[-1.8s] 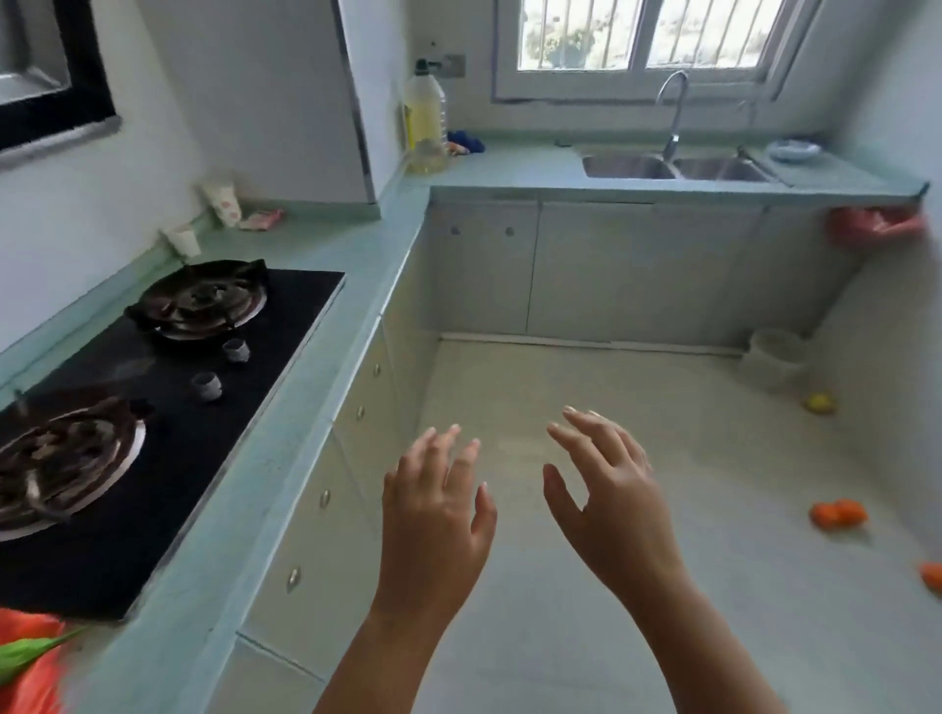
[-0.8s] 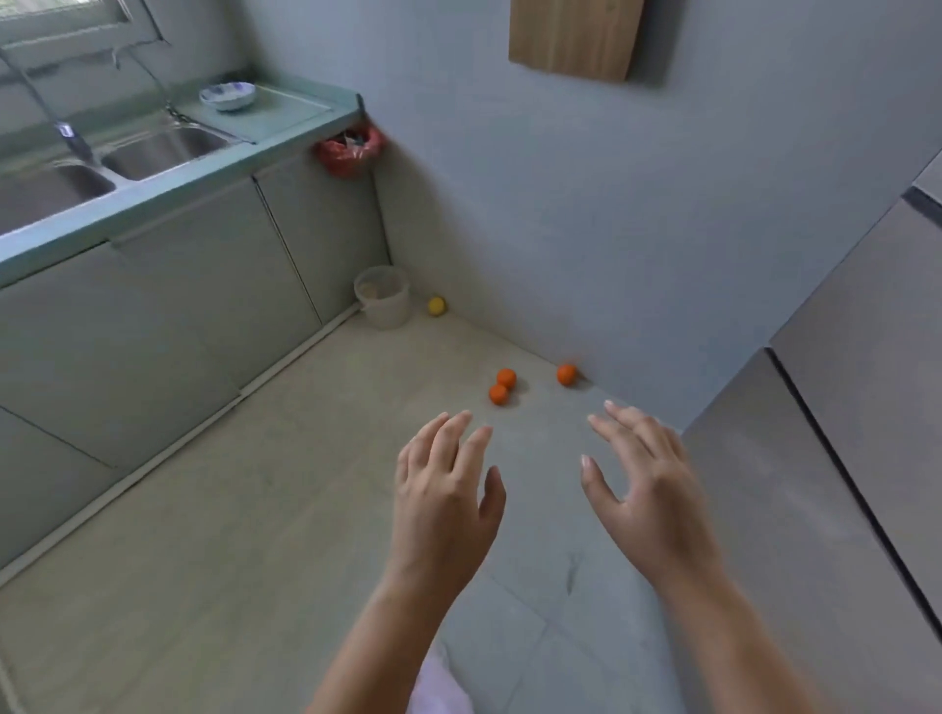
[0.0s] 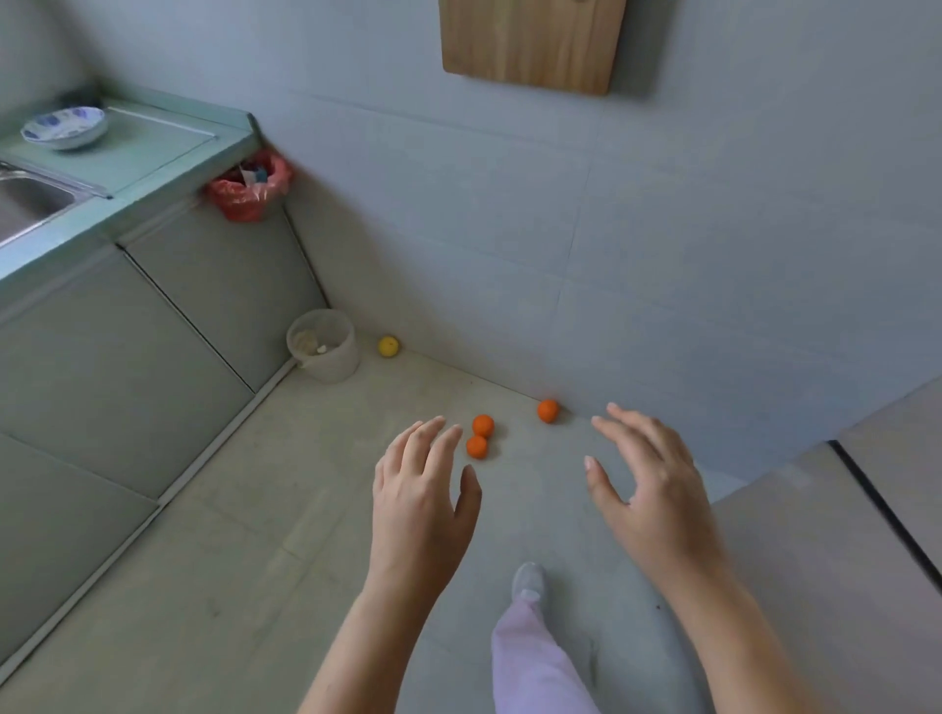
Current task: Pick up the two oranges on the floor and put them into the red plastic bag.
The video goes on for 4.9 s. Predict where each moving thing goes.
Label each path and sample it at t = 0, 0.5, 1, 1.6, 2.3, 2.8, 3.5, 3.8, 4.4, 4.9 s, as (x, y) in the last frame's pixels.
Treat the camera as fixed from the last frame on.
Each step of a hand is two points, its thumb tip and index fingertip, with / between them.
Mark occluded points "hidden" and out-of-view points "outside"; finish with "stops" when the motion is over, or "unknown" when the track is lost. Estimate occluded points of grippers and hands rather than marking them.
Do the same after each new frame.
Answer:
orange: (548, 411) (548, 411) (548, 411) (548, 411) (545, 410) (544, 416) (525, 414) (510, 398) (514, 353) (516, 313)
orange: (477, 446) (477, 446) (477, 446) (477, 446) (478, 446) (482, 449) (481, 448) (474, 425) (480, 368) (474, 332)
left hand: (464, 467)/(455, 432) (521, 323)/(510, 317) (504, 352)/(496, 352) (481, 419)/(470, 412) (483, 440)/(467, 428) (490, 444)/(475, 434) (487, 444)/(474, 436) (481, 423)/(467, 414) (489, 369)/(475, 354) (483, 328)/(464, 319)
right hand: (592, 449)/(596, 418) (616, 299)/(615, 291) (564, 342)/(564, 339) (533, 400)/(536, 396) (539, 415)/(543, 402) (537, 420)/(542, 403) (519, 419)/(522, 400) (504, 403)/(507, 384) (506, 357)/(513, 337) (505, 315)/(517, 290)

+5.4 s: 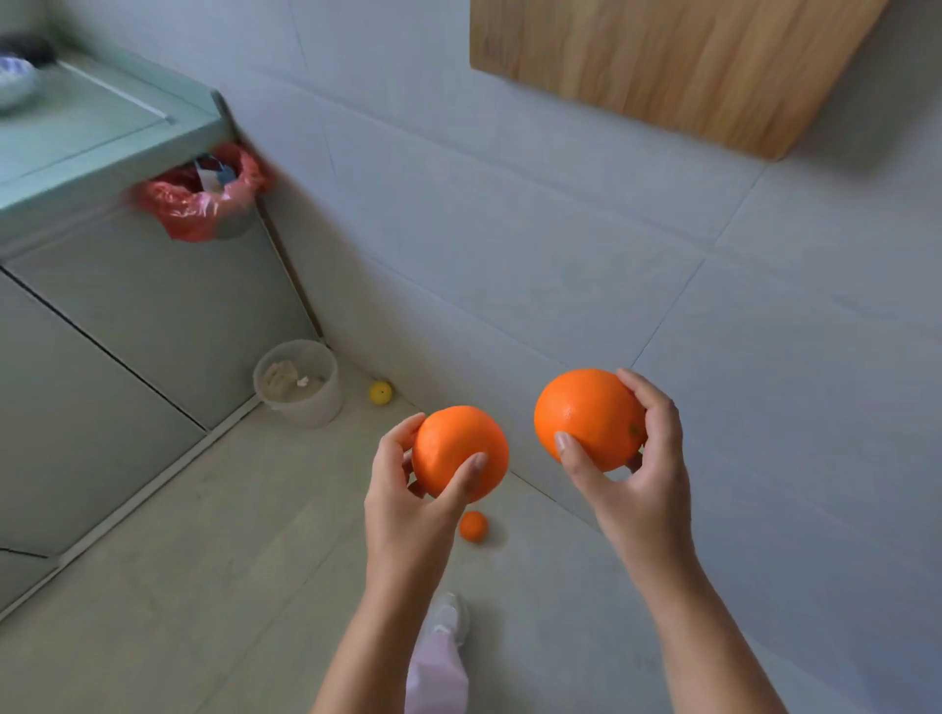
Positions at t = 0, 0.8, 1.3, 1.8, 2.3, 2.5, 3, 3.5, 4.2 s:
left hand: (479, 458)/(431, 414) outside unknown
right hand: (565, 438)/(619, 368) outside unknown

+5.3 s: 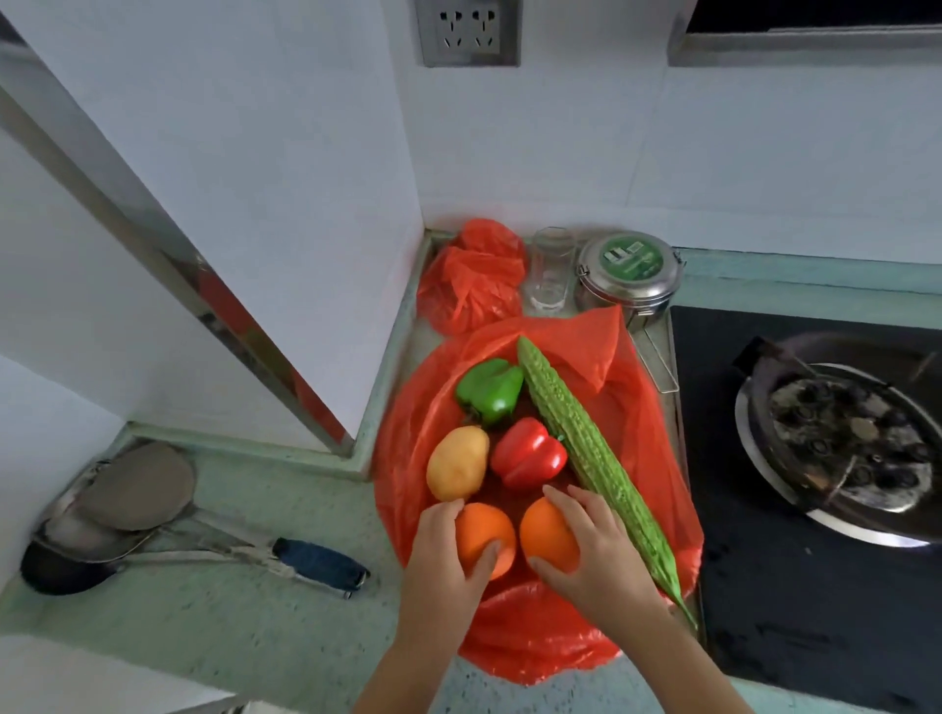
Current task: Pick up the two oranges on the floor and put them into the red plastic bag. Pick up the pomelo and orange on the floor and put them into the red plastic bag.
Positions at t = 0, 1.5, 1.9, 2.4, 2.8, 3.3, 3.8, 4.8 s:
orange: (551, 534) outside hidden hidden hidden hidden hidden hidden

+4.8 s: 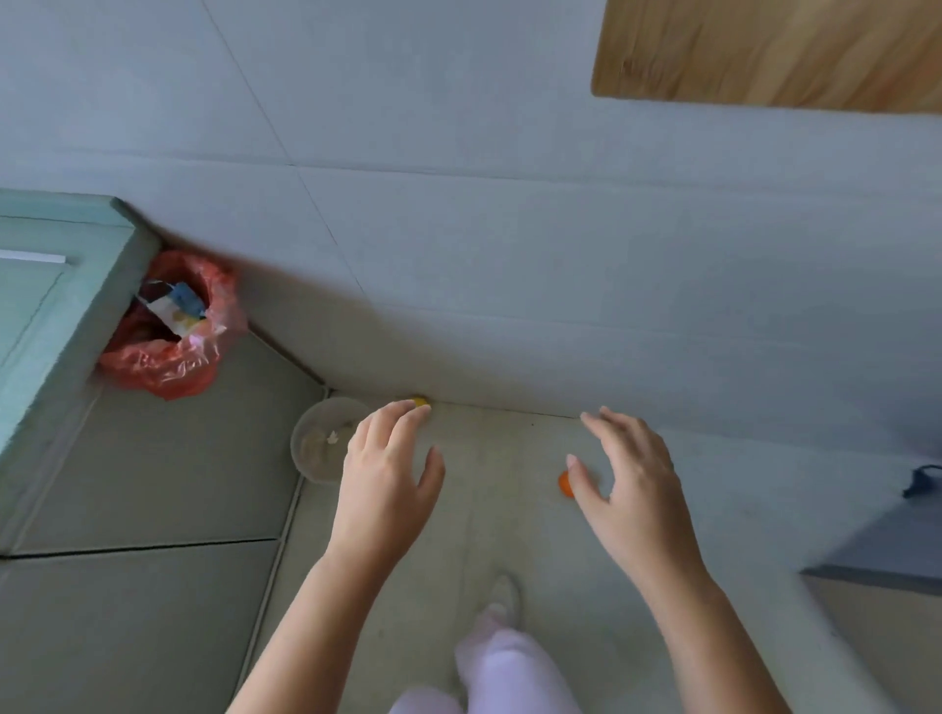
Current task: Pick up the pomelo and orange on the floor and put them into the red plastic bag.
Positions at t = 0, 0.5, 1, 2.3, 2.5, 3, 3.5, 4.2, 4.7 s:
orange: (567, 483) (567, 483) (567, 483) (573, 470) (572, 469) (569, 470) (569, 469) (556, 470) (568, 453)
yellow pomelo: (419, 402) (419, 402) (419, 402) (420, 405) (419, 404) (422, 405) (446, 425) (506, 423) (495, 420)
left hand: (431, 443)/(422, 411) (446, 373)/(446, 358) (436, 406)/(432, 393) (426, 416)/(417, 398) (422, 416)/(415, 396) (429, 416)/(418, 396) (452, 437)/(446, 413) (508, 439)/(510, 411) (499, 441)/(503, 403)
right hand: (576, 451)/(584, 419) (566, 393)/(578, 380) (551, 422)/(561, 417) (563, 477)/(578, 462) (562, 474)/(579, 461) (557, 474)/(574, 460) (557, 473)/(575, 460) (543, 466)/(564, 456) (547, 446)/(581, 438)

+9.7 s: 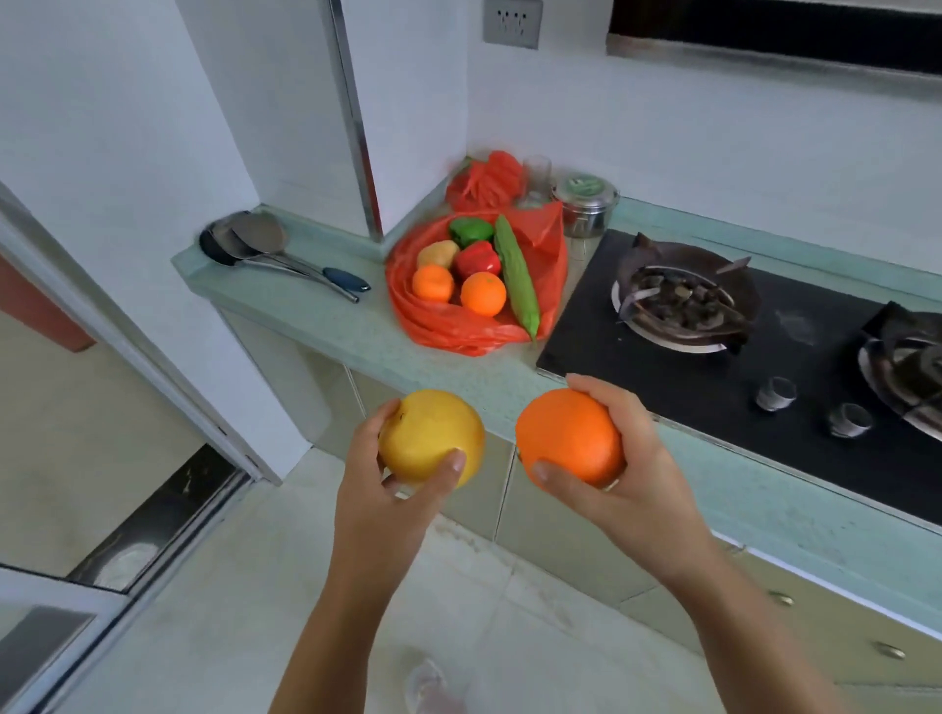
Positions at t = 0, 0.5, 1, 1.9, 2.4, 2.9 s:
orange: (570, 439) (487, 314) (502, 234) (536, 232) (540, 235) (547, 226)
yellow pomelo: (431, 439) (392, 332) (426, 232) (460, 229) (464, 239) (469, 253)
left hand: (463, 452)/(405, 398) (406, 347)/(381, 309) (442, 240)/(421, 212) (476, 240)/(463, 215) (479, 254)/(468, 224) (485, 265)/(474, 239)
right hand: (526, 473)/(570, 387) (466, 345)/(495, 283) (482, 254)/(514, 213) (520, 242)/(549, 220) (523, 246)/(551, 223) (510, 251)/(529, 229)

